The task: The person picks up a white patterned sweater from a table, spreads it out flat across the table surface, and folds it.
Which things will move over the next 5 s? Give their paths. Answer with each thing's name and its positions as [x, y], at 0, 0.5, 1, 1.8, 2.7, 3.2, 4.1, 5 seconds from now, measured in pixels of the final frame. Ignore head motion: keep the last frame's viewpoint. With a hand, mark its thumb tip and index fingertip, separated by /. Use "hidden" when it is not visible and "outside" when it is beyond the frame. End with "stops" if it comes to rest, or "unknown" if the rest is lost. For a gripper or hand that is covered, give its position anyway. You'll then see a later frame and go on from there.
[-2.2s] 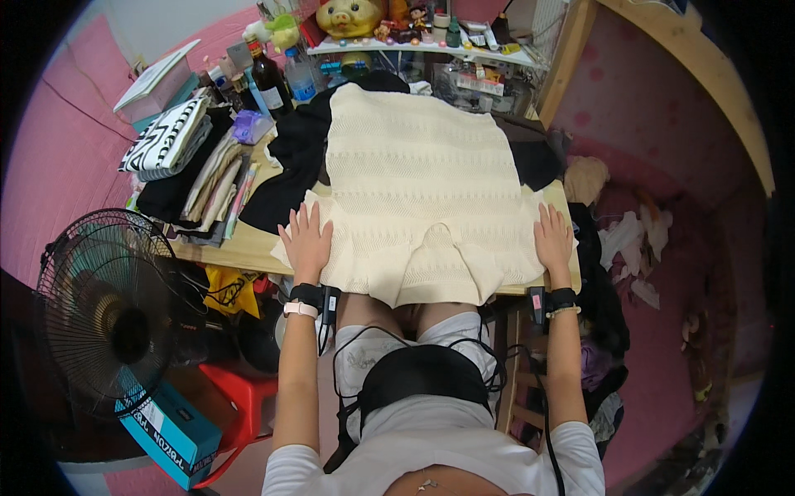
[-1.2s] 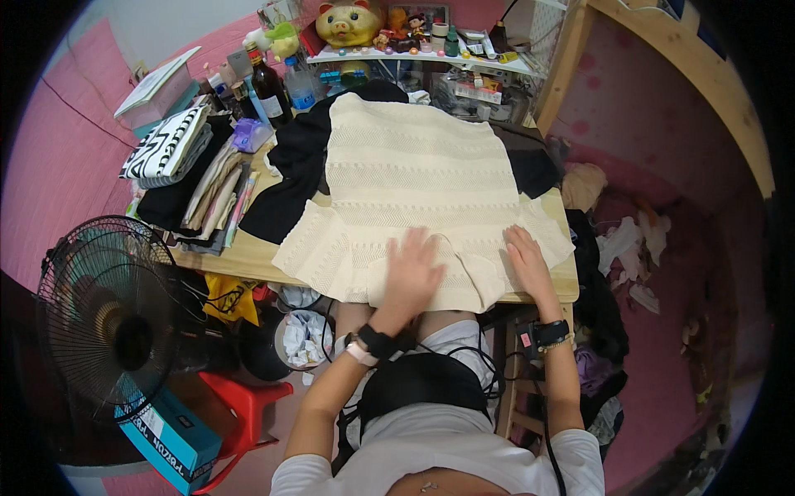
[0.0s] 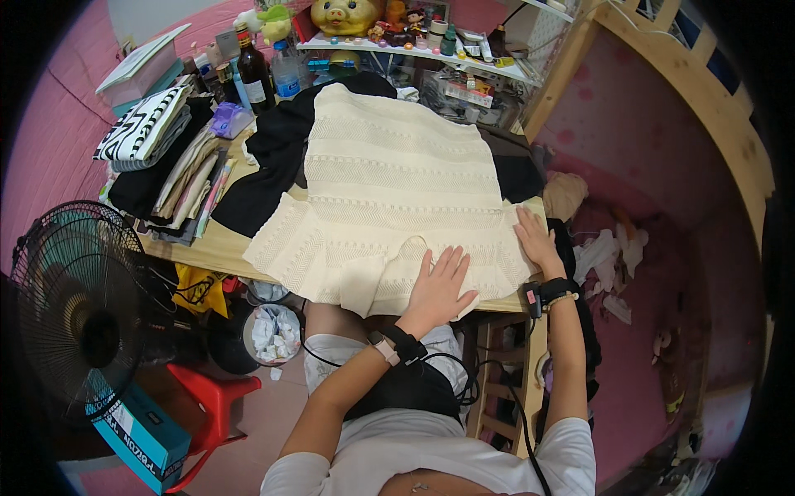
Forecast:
right hand: [514, 230]/[514, 209] [525, 272]/[528, 248] [480, 263]/[482, 235] [526, 264]/[529, 241] [505, 246]/[508, 220] [525, 234]/[531, 215] [417, 291]/[414, 260] [370, 275]/[368, 243]

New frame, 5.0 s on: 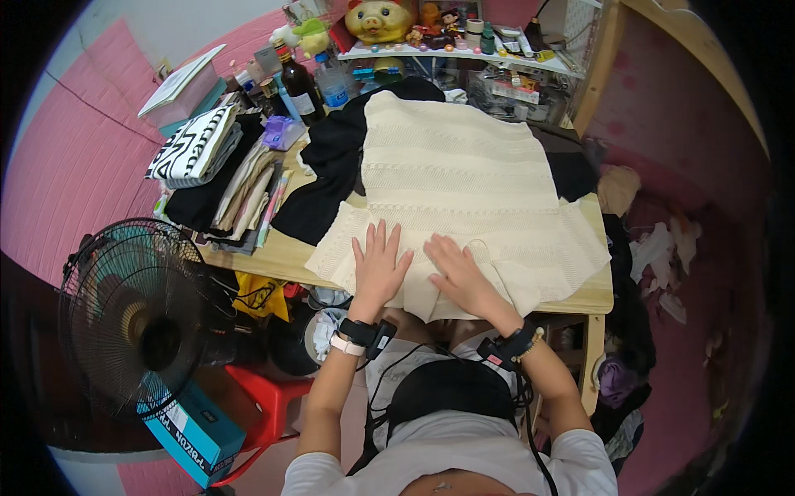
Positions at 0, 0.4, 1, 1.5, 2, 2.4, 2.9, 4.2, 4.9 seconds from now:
white patterned knit sweater: [458, 207] [458, 207] [458, 207] [458, 207] [458, 207] [457, 207] [449, 205] [453, 192] [463, 209]
left hand: [409, 254]/[392, 226] [409, 259]/[394, 229] [408, 257]/[393, 228] [409, 260]/[392, 232] [406, 258]/[390, 230] [371, 156]/[364, 148] [370, 112]/[361, 117] [393, 162]/[387, 135] [403, 244]/[396, 216]
right hand: [432, 279]/[429, 247] [522, 263]/[526, 237] [520, 262]/[524, 238] unknown

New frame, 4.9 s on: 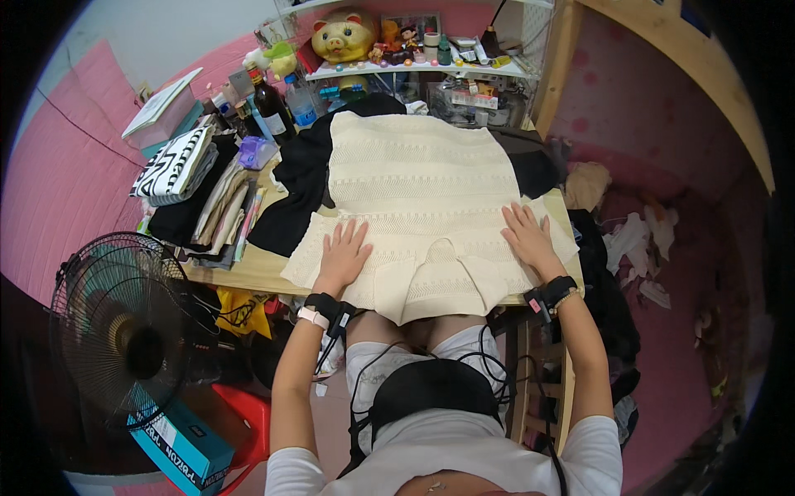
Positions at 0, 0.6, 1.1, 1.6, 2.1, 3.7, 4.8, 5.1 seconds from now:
right hand: [504, 236]/[505, 212] [504, 266]/[503, 240] [506, 265]/[507, 242] [484, 270]/[483, 245] [485, 267]/[483, 243] [490, 267]/[488, 246] [531, 231]/[531, 211] [540, 245]/[543, 222]

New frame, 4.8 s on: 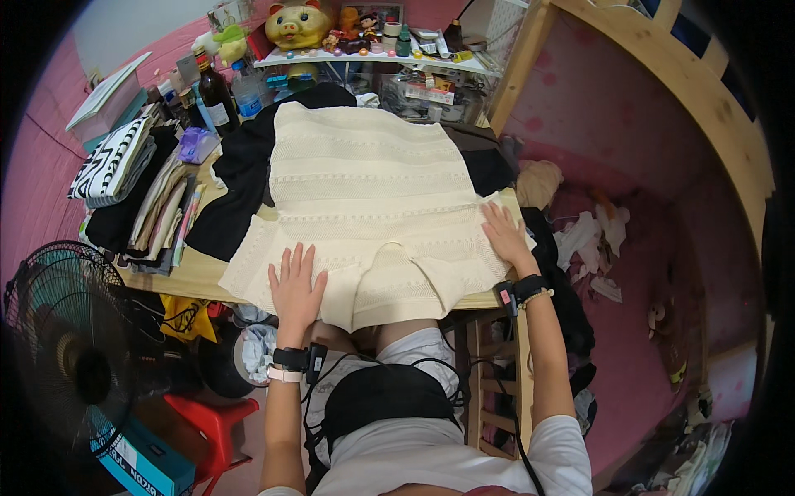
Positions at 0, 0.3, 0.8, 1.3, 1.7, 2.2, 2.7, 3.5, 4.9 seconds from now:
right hand: [483, 229]/[482, 208] [492, 243]/[495, 220] [497, 252]/[499, 229] [493, 254]/[497, 232] [510, 268]/[508, 247] [452, 315]/[449, 282] [460, 310]/[452, 289] [445, 269]/[436, 250] [338, 200]/[323, 203]

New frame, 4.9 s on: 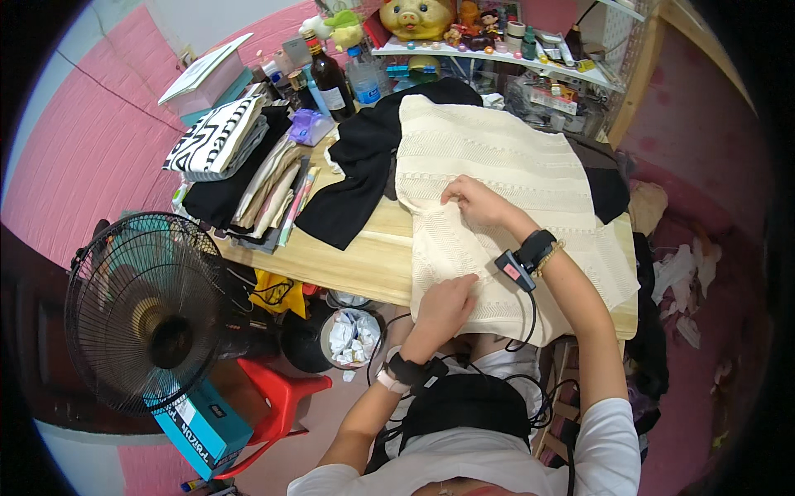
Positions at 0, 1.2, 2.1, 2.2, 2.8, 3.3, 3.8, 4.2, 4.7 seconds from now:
right hand: [464, 202]/[448, 203] [443, 226]/[427, 207] [460, 237]/[452, 210] [452, 243]/[444, 213] [441, 229]/[427, 209] [441, 272]/[430, 246] [469, 259]/[469, 231] [454, 289]/[453, 258] [460, 283]/[467, 249]

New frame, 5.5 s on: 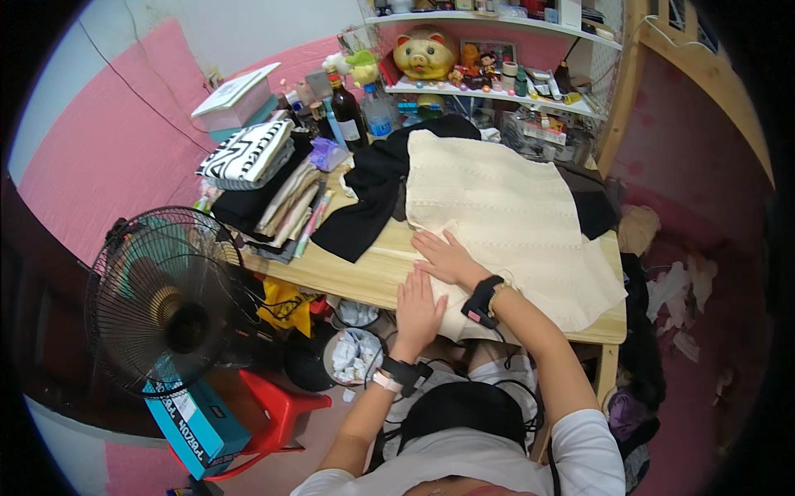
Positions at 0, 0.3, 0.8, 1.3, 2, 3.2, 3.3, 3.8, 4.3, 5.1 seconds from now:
left hand: [444, 298]/[423, 272] [443, 301]/[421, 275] [443, 303]/[419, 278] [435, 303]/[412, 277] [601, 334]/[602, 324] [555, 292]/[556, 283] [535, 294]/[536, 286] [550, 311]/[549, 297] [553, 308]/[542, 279] [565, 280]/[571, 256]
right hand: [416, 267]/[414, 243] [410, 262]/[409, 235] [414, 258]/[414, 230] [520, 240]/[521, 219] [597, 248]/[587, 237] [552, 216]/[545, 209] [538, 219]/[530, 212] [565, 245]/[555, 237] [576, 243]/[573, 231] [552, 314]/[557, 287]

